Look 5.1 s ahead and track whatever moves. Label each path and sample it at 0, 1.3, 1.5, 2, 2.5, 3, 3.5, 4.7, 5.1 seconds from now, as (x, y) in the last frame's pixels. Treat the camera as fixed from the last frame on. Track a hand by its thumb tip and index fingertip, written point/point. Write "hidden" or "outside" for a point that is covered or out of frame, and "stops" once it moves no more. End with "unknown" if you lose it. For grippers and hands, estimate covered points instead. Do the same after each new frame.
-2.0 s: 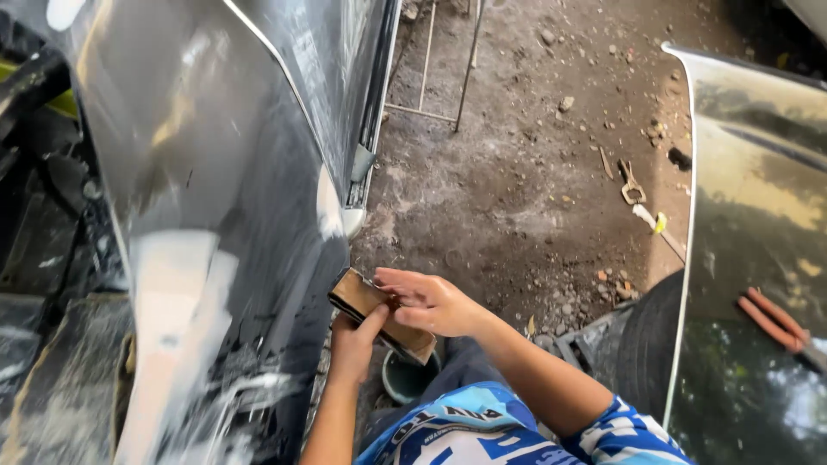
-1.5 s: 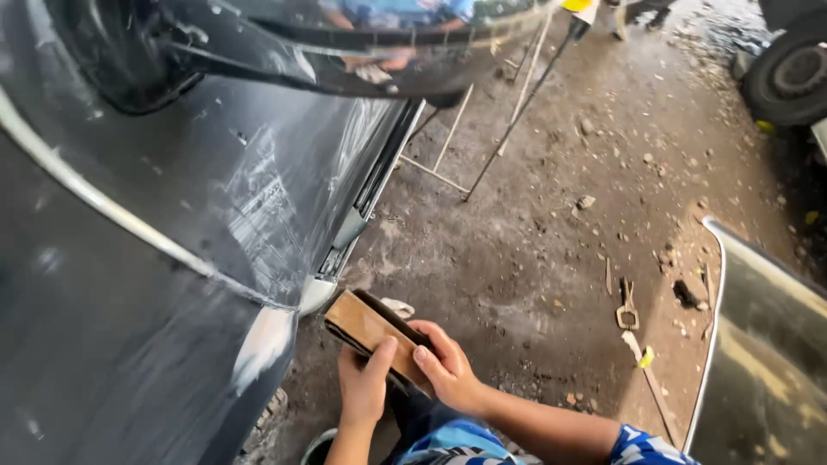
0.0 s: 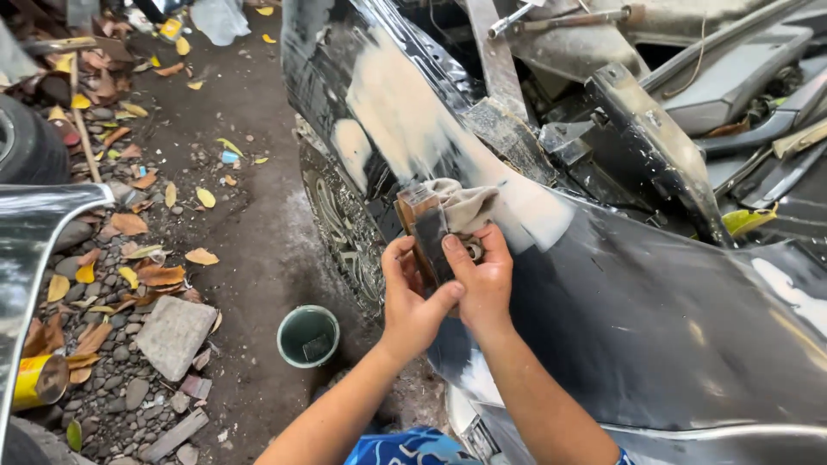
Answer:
wooden sanding block with sandpaper: (424, 243) (415, 133) (419, 147) (432, 142) (474, 180) (423, 131) (432, 146) (468, 189) (473, 204)
gray wet rag: (468, 207) (445, 93) (459, 112) (485, 103) (475, 108) (511, 157) (489, 141) (500, 118) (497, 120)
left hand: (458, 286)/(415, 239) (416, 115)/(376, 97) (419, 129)/(381, 103) (433, 129)/(389, 106) (486, 169)/(449, 132) (425, 113)/(388, 90) (434, 133)/(396, 108) (471, 187)/(428, 152) (465, 195)/(424, 167)
right hand: (452, 236)/(458, 223) (455, 73)/(440, 73) (464, 105)/(447, 100) (468, 116)/(461, 91) (483, 115)/(479, 96) (524, 171)/(503, 144) (504, 151)/(489, 117) (504, 134)/(486, 103) (502, 137)/(484, 107)

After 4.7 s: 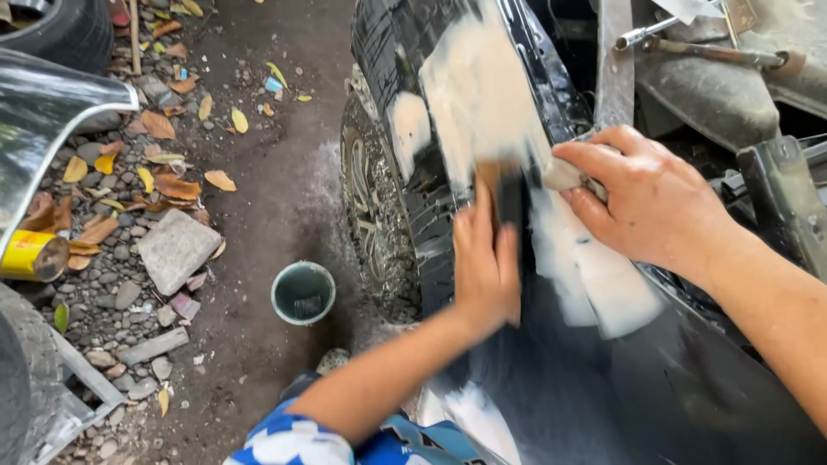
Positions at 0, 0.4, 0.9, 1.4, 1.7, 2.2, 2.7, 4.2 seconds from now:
wooden sanding block with sandpaper: (504, 235) (503, 253) (460, 189) (469, 167) (455, 146) (450, 154) (481, 233) (474, 214)
gray wet rag: (569, 174) (564, 176) (556, 185) (560, 187) (559, 183) (548, 174) stops
left hand: (508, 234)/(475, 181) (498, 240)/(466, 195) (465, 174)/(433, 138) (472, 150)/(435, 112) (461, 128)/(425, 96) (448, 130)/(411, 104) (474, 213)/(437, 171) (481, 199)/(443, 158)
right hand: (566, 194)/(560, 153) (563, 196)/(555, 157) (556, 205)/(545, 164) (559, 205)/(546, 162) (558, 200)/(544, 160) (551, 193)/(533, 151) stops

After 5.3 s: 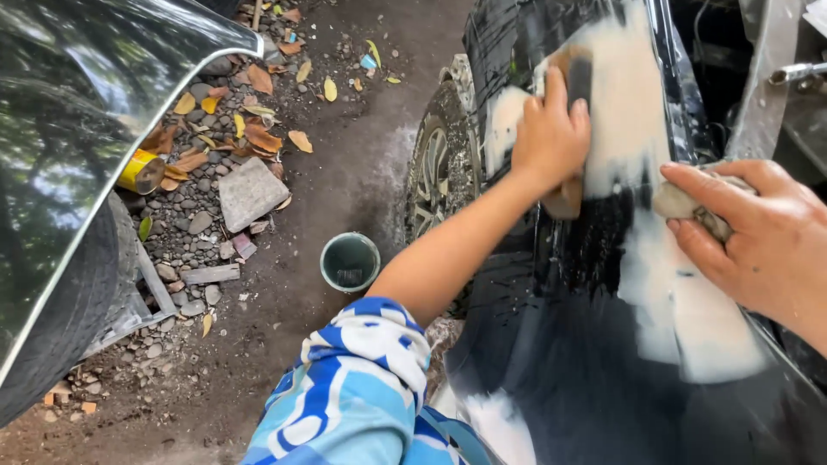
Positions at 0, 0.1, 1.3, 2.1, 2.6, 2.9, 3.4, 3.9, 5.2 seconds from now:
wooden sanding block with sandpaper: (566, 132) (568, 129) (535, 109) (558, 154) (571, 178) (550, 127) (544, 148) (544, 164) (520, 94)
gray wet rag: (687, 201) (689, 203) (674, 214) (668, 247) (647, 119) (614, 121) (649, 196) (645, 188) (655, 212)
left hand: (585, 115)/(550, 74) (585, 104)/(548, 67) (555, 86)/(522, 41) (577, 133)/(552, 90) (582, 156)/(542, 104) (563, 97)/(523, 64) (557, 116)/(517, 58) (552, 135)/(516, 89) (538, 69)/(502, 32)
right hand: (678, 218)/(672, 171) (679, 217)/(670, 172) (660, 238)/(644, 190) (654, 257)/(665, 228) (625, 127)/(654, 109) (604, 137)/(618, 109) (641, 208)/(641, 182) (635, 203)/(628, 172) (636, 215)/(620, 181)

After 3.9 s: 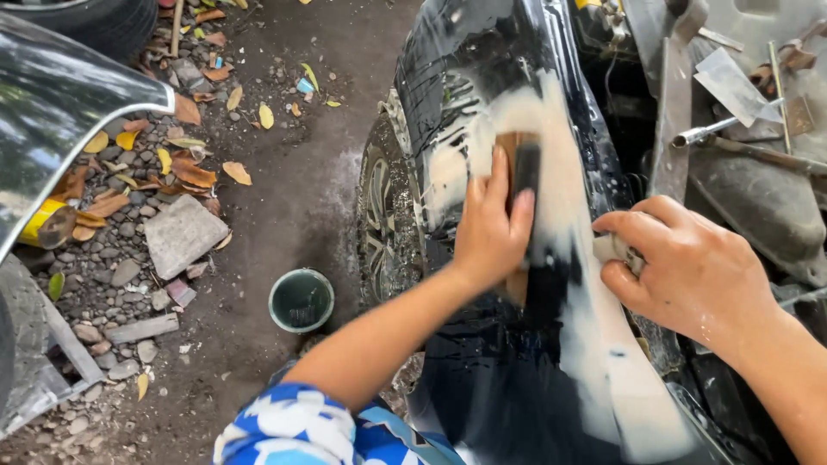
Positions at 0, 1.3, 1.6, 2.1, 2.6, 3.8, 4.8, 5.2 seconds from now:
wooden sanding block with sandpaper: (518, 213) (492, 138) (531, 198) (490, 117) (497, 111) (521, 139) (559, 82) (543, 70)
gray wet rag: (618, 251) (627, 275) (635, 273) (621, 259) (629, 264) (622, 269) (631, 262) (632, 268)
left hand: (526, 186)/(489, 138) (510, 117)/(474, 77) (548, 174)/(518, 114) (508, 93)/(471, 52) (516, 86)/(480, 45) (549, 150)/(560, 83) (583, 96)/(590, 24) (569, 76)/(570, 6)
right hand: (608, 265)/(601, 234) (609, 276)/(594, 243) (610, 277)/(599, 243) (612, 278)/(599, 219) (618, 278)/(606, 223) (615, 281)/(604, 230) (624, 280)/(609, 224) (623, 285)/(613, 223)

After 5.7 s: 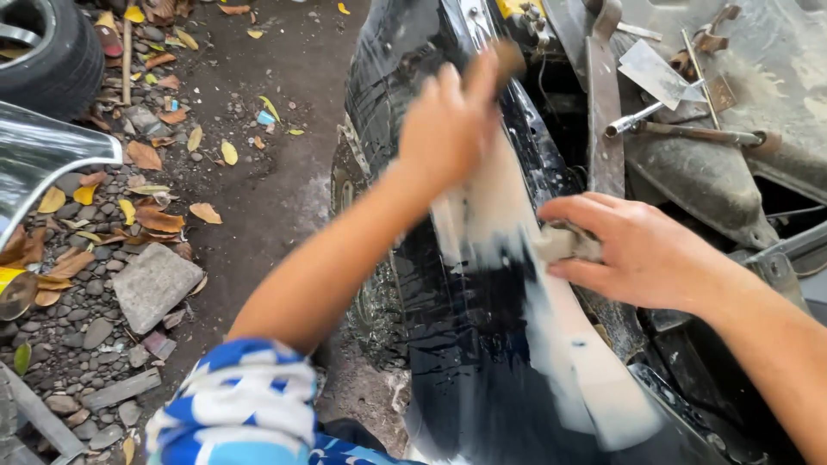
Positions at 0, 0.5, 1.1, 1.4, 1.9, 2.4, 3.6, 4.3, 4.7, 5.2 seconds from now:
wooden sanding block with sandpaper: (476, 103) (502, 260) (489, 166) (503, 196) (476, 148) (508, 144) (547, 283) (492, 135) (477, 110) (475, 106)
gray wet rag: (566, 244) (550, 187) (640, 255) (677, 274) (659, 243) (695, 232) (716, 241) (548, 179) (680, 331) (680, 445)
left hand: (487, 112)/(487, 44) (515, 288)/(537, 233) (504, 197)/(514, 145) (509, 215)/(530, 166) (513, 135)/(508, 81) (541, 155)/(552, 102) (554, 295)/(619, 289) (490, 179)/(519, 204) (478, 142)/(506, 169) (478, 144)/(496, 143)
right hand: (554, 270)/(546, 219) (526, 196)/(544, 178) (614, 264)/(635, 248) (654, 285)/(668, 262) (639, 253)/(652, 229) (659, 234)/(685, 223) (680, 247)/(705, 231) (533, 187)/(558, 165) (652, 317)/(670, 311) (660, 444)/(685, 441)

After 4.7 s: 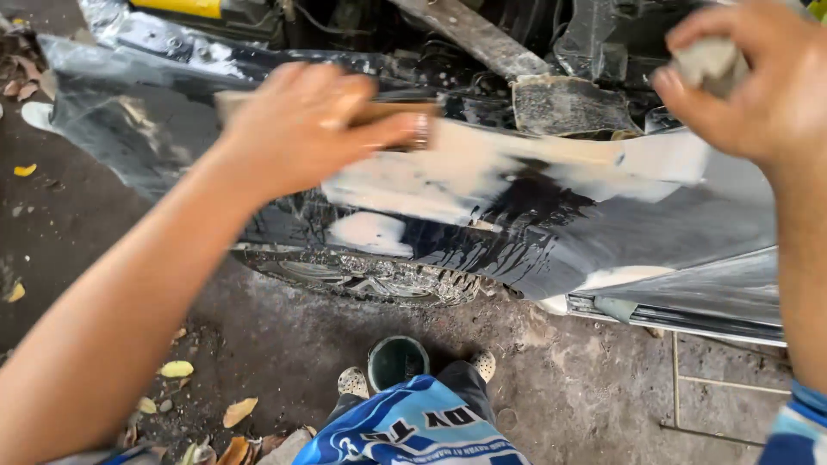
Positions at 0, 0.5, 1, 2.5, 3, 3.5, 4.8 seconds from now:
wooden sanding block with sandpaper: (329, 121) (328, 125) (333, 117) (412, 122) (259, 123) (359, 163) (341, 137)
gray wet rag: (707, 65) (735, 100) (727, 94) hidden hidden (726, 100) hidden
left hand: (370, 139)/(426, 128) (388, 152)/(382, 118) (387, 150)/(365, 121) (474, 128)/(474, 105) (294, 134)/(242, 87) (390, 185)/(366, 100) (352, 103)/(334, 44)
right hand: (668, 77)/(680, 56) (719, 115)/(737, 95) (712, 105)/(723, 94) unknown

